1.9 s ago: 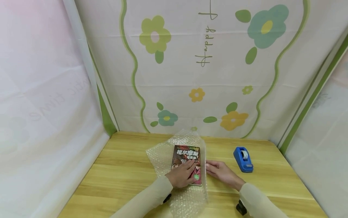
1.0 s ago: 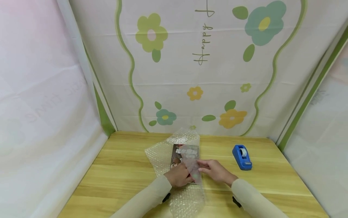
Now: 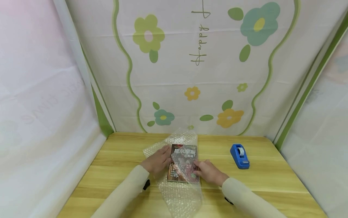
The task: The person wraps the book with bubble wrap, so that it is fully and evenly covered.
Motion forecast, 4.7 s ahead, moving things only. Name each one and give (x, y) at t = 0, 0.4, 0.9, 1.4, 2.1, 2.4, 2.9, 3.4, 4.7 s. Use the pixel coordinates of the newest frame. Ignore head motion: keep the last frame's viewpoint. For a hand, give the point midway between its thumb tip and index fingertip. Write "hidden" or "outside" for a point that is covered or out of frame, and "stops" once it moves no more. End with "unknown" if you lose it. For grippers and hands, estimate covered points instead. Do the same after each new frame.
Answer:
left hand: (170, 155) (182, 160) (188, 168) (188, 169) (188, 169) (188, 169) (173, 159) (147, 150) (148, 153)

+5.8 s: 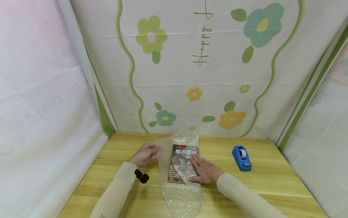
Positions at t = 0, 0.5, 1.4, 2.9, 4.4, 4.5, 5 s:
left hand: (159, 149) (171, 147) (180, 152) (184, 166) stops

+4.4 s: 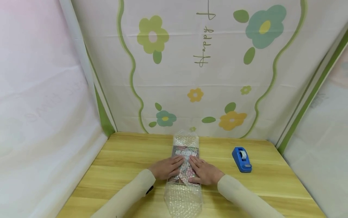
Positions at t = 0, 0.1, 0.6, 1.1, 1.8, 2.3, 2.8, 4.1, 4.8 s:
clear bubble wrap sheet: (184, 170) (185, 170) (185, 170) (185, 170) (185, 170) (185, 170) (185, 170) (185, 163) (185, 162)

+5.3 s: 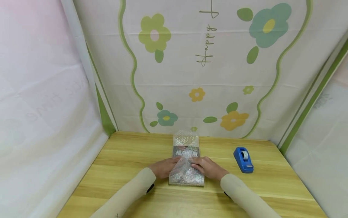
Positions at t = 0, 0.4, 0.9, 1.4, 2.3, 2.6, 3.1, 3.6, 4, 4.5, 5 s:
left hand: (181, 167) (181, 162) (176, 170) (172, 176) (187, 174) (191, 175) stops
right hand: (190, 165) (190, 165) (190, 165) (190, 165) (190, 165) (190, 164) (190, 165) (190, 164) (192, 165) (192, 174) (193, 175)

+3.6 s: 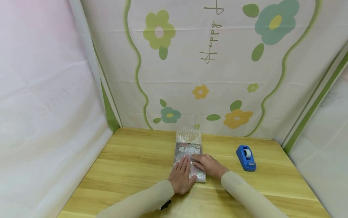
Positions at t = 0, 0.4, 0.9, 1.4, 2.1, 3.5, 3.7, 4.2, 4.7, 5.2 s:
right hand: (192, 161) (194, 162) (194, 171) (195, 172) (195, 172) (195, 131) (194, 129) (192, 126) stops

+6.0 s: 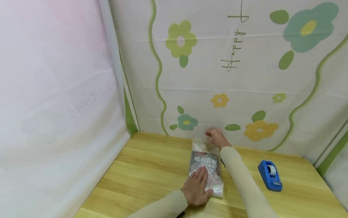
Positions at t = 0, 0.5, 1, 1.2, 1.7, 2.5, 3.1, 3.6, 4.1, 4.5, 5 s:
right hand: (207, 137) (207, 139) (207, 142) (207, 145) (207, 155) (206, 165) (205, 166) (204, 168) (203, 177) (203, 172) (206, 178)

